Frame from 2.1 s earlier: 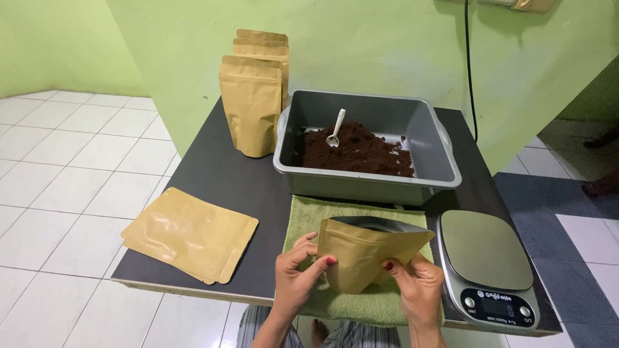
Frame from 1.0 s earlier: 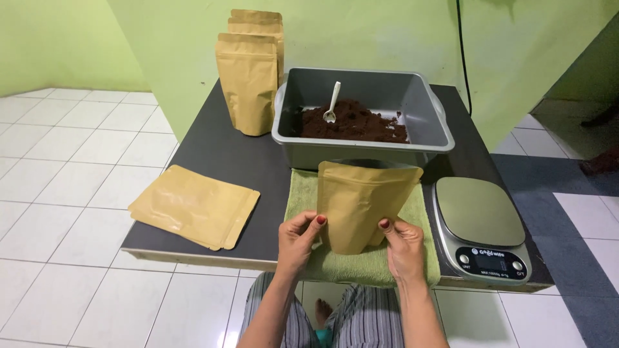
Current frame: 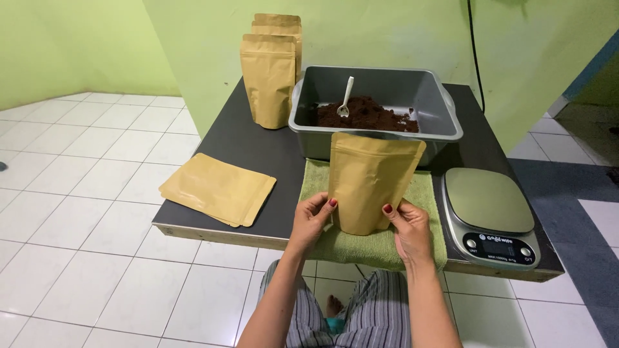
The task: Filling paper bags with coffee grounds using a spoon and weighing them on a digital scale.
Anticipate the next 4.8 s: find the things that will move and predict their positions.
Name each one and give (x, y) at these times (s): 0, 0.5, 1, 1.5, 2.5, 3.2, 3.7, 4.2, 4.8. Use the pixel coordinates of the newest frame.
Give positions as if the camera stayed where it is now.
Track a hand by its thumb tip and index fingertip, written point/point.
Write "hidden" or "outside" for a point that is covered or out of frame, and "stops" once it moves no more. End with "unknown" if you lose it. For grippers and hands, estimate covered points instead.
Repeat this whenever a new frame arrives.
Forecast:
left hand: (336, 200)/(341, 200) (336, 202)/(344, 204) (338, 209)/(337, 206) (345, 223)/(344, 194) (361, 234)/(343, 192) (361, 236)/(342, 199) (364, 232)/(345, 196) (360, 230)/(346, 204) (359, 220)/(349, 200)
right hand: (385, 207)/(384, 196) (385, 209)/(386, 196) (384, 212)/(386, 207) (376, 220)/(381, 196) (361, 232)/(369, 209) (358, 237)/(366, 214) (362, 229)/(368, 211) (363, 224)/(367, 219) (364, 215)/(368, 209)

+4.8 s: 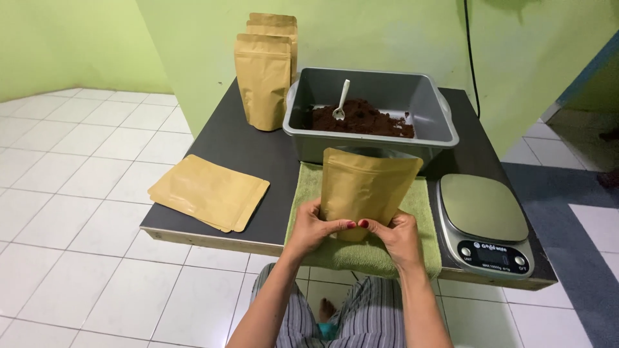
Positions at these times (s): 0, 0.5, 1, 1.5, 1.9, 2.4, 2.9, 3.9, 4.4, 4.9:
left hand: (356, 229)/(347, 208) (347, 223)/(343, 207) (345, 215)/(341, 205) (345, 206)/(342, 196) (357, 196)/(347, 187) (359, 183)/(353, 173) (343, 173)/(343, 173) (331, 180)/(333, 194) (330, 198)/(337, 205) (325, 210)/(326, 227)
right hand: (362, 224)/(366, 217) (361, 220)/(365, 218) (362, 216)/(368, 212) (363, 206)/(370, 202) (365, 195)/(373, 185) (376, 183)/(382, 175) (395, 179)/(395, 173) (394, 192)/(394, 195) (385, 207)/(385, 206) (383, 221)/(380, 224)

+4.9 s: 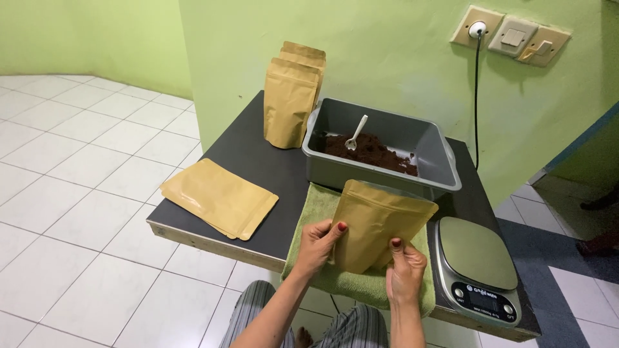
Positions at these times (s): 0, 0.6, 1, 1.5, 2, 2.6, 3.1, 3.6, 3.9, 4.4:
left hand: (343, 225)/(340, 243) (340, 229)/(343, 243) (340, 229)/(342, 244) (358, 251)/(357, 229) (361, 257)/(357, 229) (355, 263)/(353, 221) (350, 268)/(349, 211) (359, 263)/(352, 219) (368, 259)/(355, 226) (368, 250)/(358, 222)
right hand: (393, 245)/(389, 248) (387, 253)/(382, 250) (385, 254)/(381, 245) (384, 252)/(378, 243) (381, 252)/(378, 241) (366, 264)/(372, 243) (365, 268)/(375, 245) (364, 263)/(372, 249) (363, 261)/(371, 246) (369, 251)/(376, 241)

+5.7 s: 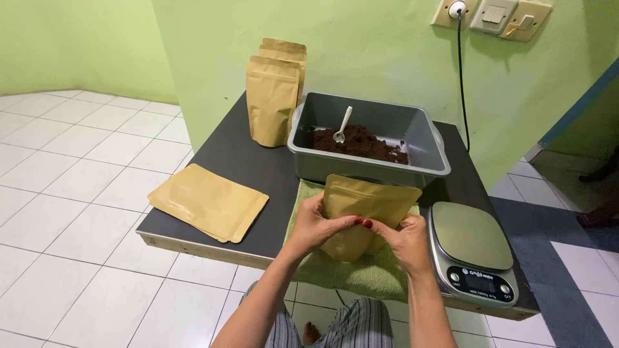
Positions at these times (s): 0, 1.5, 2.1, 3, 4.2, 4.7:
left hand: (360, 224)/(352, 204) (333, 185)/(341, 195) (335, 197)/(337, 204) (335, 207)/(334, 216) (334, 218)/(333, 225) (331, 226)/(333, 228)
right hand: (364, 224)/(370, 214) (406, 198)/(398, 204) (390, 206)/(389, 206) (384, 214)/(383, 209) (383, 224)/(376, 220) (376, 235)/(376, 227)

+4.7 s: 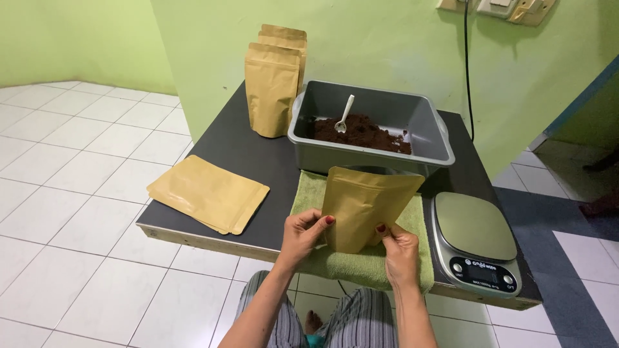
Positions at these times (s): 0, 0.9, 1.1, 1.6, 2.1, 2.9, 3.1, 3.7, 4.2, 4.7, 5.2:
brown paper pouch: (366, 209) (360, 208) (362, 206) (362, 204) (357, 208) (358, 206) (358, 207) (364, 203) (364, 201) (362, 194) (360, 187)
left hand: (331, 220)/(332, 223) (346, 258)/(333, 211) (347, 255)/(334, 208) (351, 253)/(337, 209) (351, 245)/(339, 214) (353, 227)/(345, 212) (354, 225)/(346, 189) (355, 213)/(351, 193) (354, 203)/(351, 192) (353, 185)/(354, 179) (362, 174)/(360, 170)
right hand: (377, 230)/(376, 221) (351, 253)/(363, 229) (347, 254)/(364, 226) (351, 249)/(365, 223) (352, 244)/(364, 228) (358, 225)/(365, 211) (358, 226)/(367, 205) (365, 217)/(371, 206) (377, 211)/(383, 190) (379, 196)/(384, 186) (373, 185)/(379, 178)

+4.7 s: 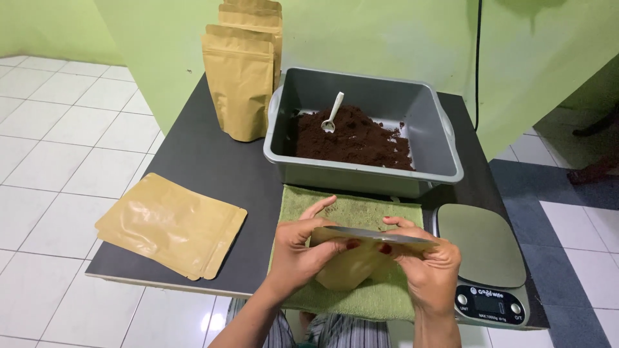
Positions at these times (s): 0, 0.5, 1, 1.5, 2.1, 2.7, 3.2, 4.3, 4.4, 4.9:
left hand: (350, 245)/(351, 240) (363, 239)/(360, 234) (361, 237)/(355, 232) (355, 239)/(345, 241) (340, 239)/(334, 241) (329, 235)/(324, 243) (329, 237)/(326, 225) (332, 228)/(311, 229) (332, 229)/(308, 231) (325, 243)/(324, 245)
right hand: (383, 250)/(389, 241) (376, 246)/(384, 237) (385, 242)/(389, 236) (390, 242)/(396, 240) (409, 245)/(412, 250) (418, 244)/(419, 252) (424, 241)/(420, 234) (411, 236)/(413, 237) (415, 238)/(417, 239) (404, 246)/(406, 240)

